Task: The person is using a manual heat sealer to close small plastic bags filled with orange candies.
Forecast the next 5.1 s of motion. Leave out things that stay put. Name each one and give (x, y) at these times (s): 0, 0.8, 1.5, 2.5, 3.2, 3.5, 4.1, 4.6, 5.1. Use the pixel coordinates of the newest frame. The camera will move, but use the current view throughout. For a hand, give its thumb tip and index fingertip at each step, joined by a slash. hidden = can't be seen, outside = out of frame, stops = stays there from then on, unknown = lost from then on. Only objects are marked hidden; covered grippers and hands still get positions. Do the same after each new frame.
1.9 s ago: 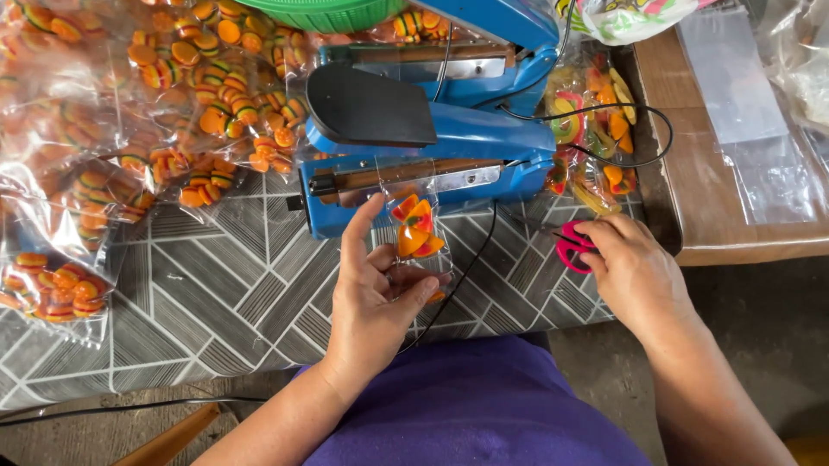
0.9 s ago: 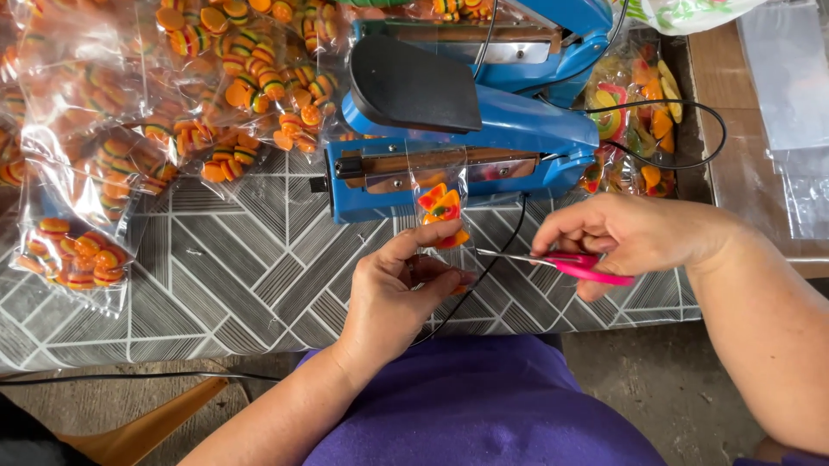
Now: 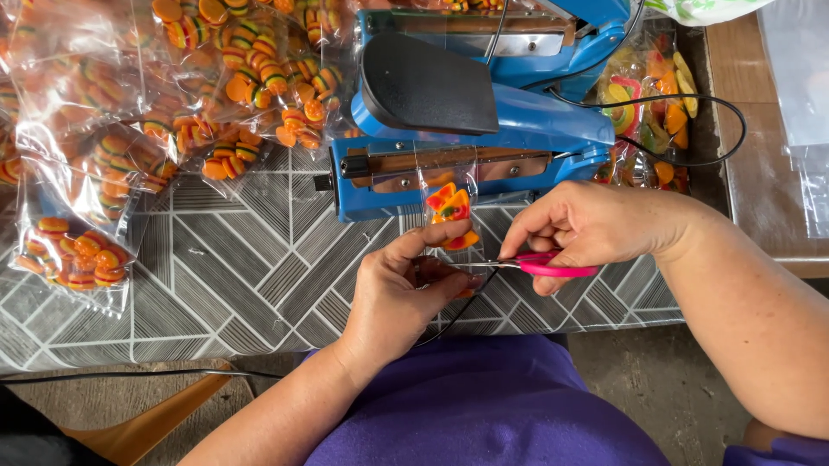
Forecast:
pink-handled scissors: (534, 264) (513, 265) (596, 257) (605, 261) stops
small clear packets of orange candies: (451, 216) (449, 215) (453, 215) (444, 213) (531, 285) (533, 329) outside (499, 275) (481, 291)
left hand: (469, 280)/(467, 228) (473, 281)/(467, 227) (468, 281)/(474, 231) (457, 274)/(463, 225) (517, 301)/(506, 283) (560, 233)/(576, 235) (445, 263)/(452, 243) (505, 263)/(520, 250) (498, 299)/(505, 248)
right hand: (542, 294)/(503, 268) (517, 295)/(480, 265) (616, 258)/(591, 240) (460, 163)/(457, 153) (562, 220)/(556, 217) (579, 270)/(531, 239) outside (587, 262)/(596, 208) (692, 188)/(683, 161)

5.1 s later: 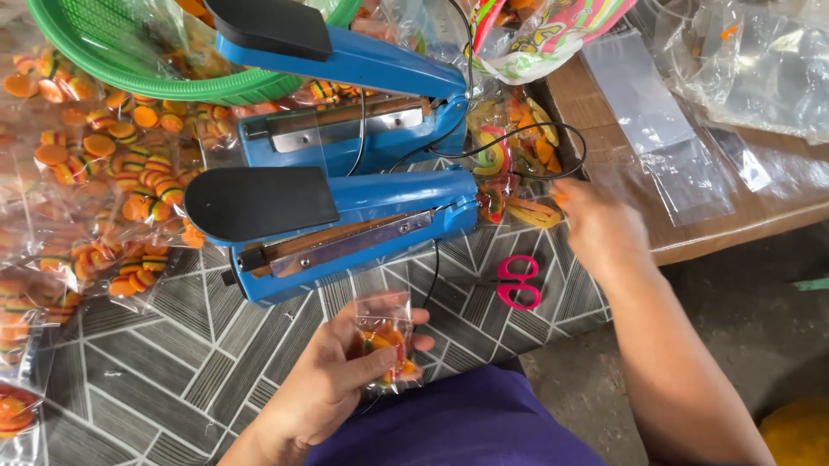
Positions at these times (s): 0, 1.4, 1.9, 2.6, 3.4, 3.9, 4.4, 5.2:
small clear packets of orange candies: (386, 347) (413, 328) (413, 330) (413, 318) (358, 313) (382, 313) (397, 327) hidden
large clear bag of candy packets: hidden hidden hidden hidden outside outside outside (206, 367)
small packet of orange gummies: (541, 149) (541, 149) (532, 137) (614, 222) hidden hidden hidden hidden
left hand: (399, 351)/(405, 300) (414, 358)/(411, 267) (413, 350)/(441, 307) (402, 341)/(421, 312) (317, 373)/(316, 285) outside unknown
right hand: (566, 207)/(555, 184) (589, 138)/(576, 108) (528, 142)/(515, 110) (641, 203)/(642, 169) (373, 342)/(362, 283) (382, 307)/(363, 285) (392, 325)/(374, 303) unknown

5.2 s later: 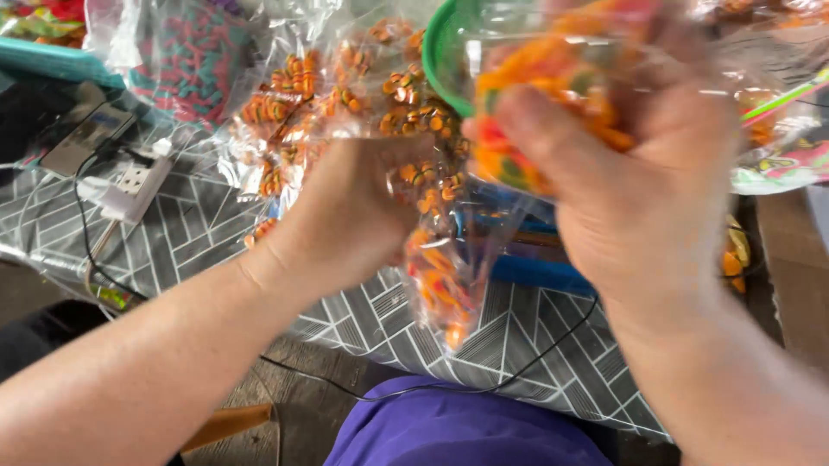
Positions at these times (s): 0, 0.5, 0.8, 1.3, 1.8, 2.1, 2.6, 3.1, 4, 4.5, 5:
large clear bag of candy packets: (443, 265) (420, 263) (417, 269) (471, 313) (496, 293) (502, 294) (502, 300) (494, 290) (494, 302) (497, 295) (488, 304)
left hand: (411, 202)/(434, 141) (419, 223)/(392, 148) (379, 276)/(359, 162) (448, 305)/(434, 290) (469, 283)/(463, 246) (473, 268)/(485, 228) (483, 287)/(485, 287) (454, 248)/(471, 239) (454, 290)/(473, 277) (444, 273)/(448, 298) (426, 275)/(424, 245)
right hand: (506, 99)/(535, 61) (424, 251)/(422, 152) (444, 245)/(457, 255) (462, 271)/(539, 256) (635, 345)/(639, 235) (548, 299)/(549, 263) (545, 289)/(542, 288) (622, 272)/(621, 274) (568, 282)/(552, 270) (603, 263)/(582, 277) (593, 259)/(575, 274)

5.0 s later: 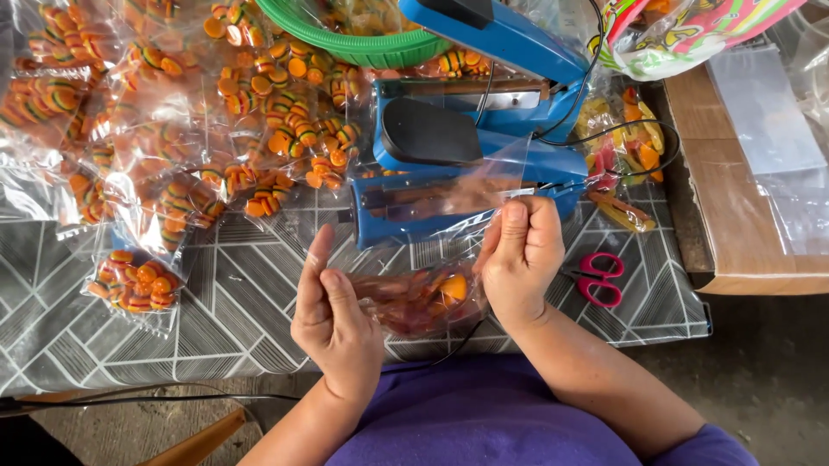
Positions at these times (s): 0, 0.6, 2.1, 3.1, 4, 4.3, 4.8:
large clear bag of candy packets: (417, 274) (410, 287) (426, 277) (465, 269) (449, 282) (430, 275) (431, 263)
left hand: (330, 274)/(317, 237) (342, 281)/(361, 280) (344, 182)/(349, 226) (469, 306)/(462, 221) (470, 273)/(486, 198) (441, 209)/(437, 151) (335, 193)/(306, 160)
right hand: (516, 204)/(500, 224) (486, 212)/(478, 231) (409, 220)/(401, 165) (503, 252)/(507, 231) (449, 272)/(460, 245) (472, 252)/(475, 243) (510, 200)/(501, 211)

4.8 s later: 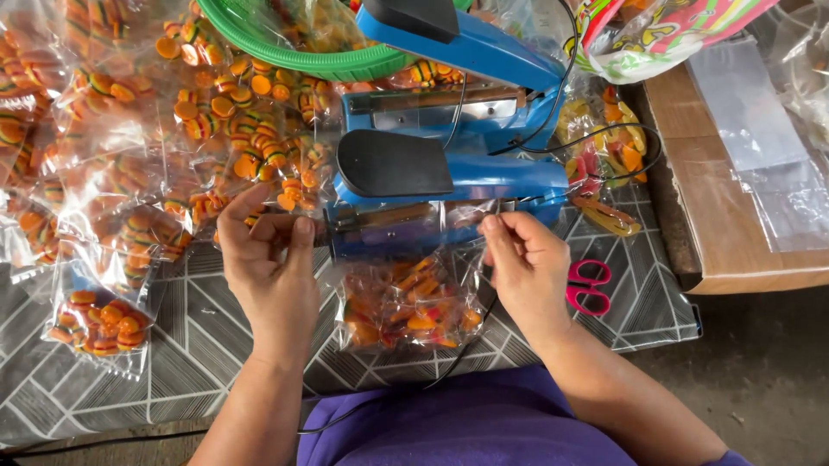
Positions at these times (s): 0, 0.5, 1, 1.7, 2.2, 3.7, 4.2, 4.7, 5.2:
large clear bag of candy packets: (407, 291) (420, 289) (426, 293) (423, 298) (394, 316) (418, 300) stops
blue heat sealer with black handle: (447, 194) (447, 194) (447, 194) (447, 194) (447, 194) (447, 194) (421, 202) (416, 210) (415, 210)
left hand: (302, 224)/(267, 192) (315, 233)/(281, 211) (395, 325)/(352, 287) (327, 259)/(348, 273) (326, 256)/(347, 270) (328, 272)/(338, 299) (326, 271)/(343, 287) stops
right hand: (486, 221)/(478, 231) (494, 214)/(490, 227) (498, 214)/(491, 231) (493, 213)/(491, 230) (367, 291)/(353, 230) (540, 147)/(527, 167) (419, 144)/(401, 86) (392, 156)/(393, 101) (388, 157)/(392, 104)

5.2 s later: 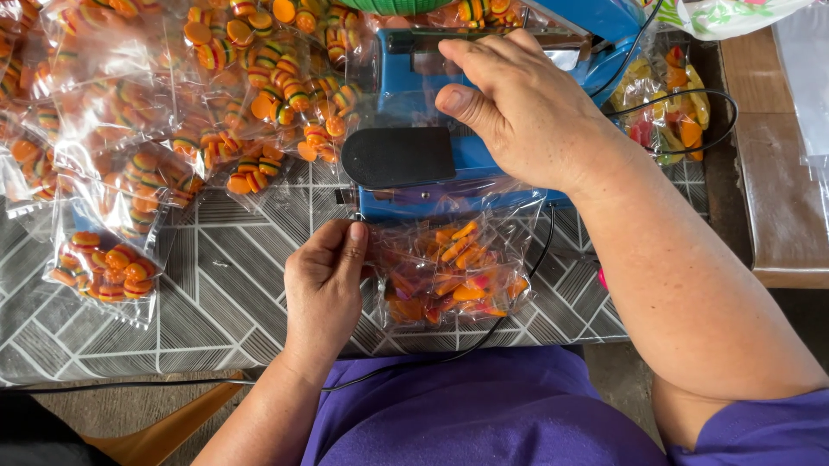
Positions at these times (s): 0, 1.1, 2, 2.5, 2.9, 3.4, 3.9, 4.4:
blue heat sealer with black handle: (460, 168) (491, 176) (486, 163) (481, 158) stops
left hand: (359, 226)/(373, 250) (473, 47)/outside (451, 67)/(478, 41) (455, 68)/(475, 45) stops
right hand: (447, 101)/(447, 40) (453, 101)/(455, 33) (466, 89)/(469, 69) (472, 80)/(474, 74) (476, 68)/(472, 66) (476, 70)/(471, 68) (479, 68)/(474, 65) (479, 66)/(472, 55)

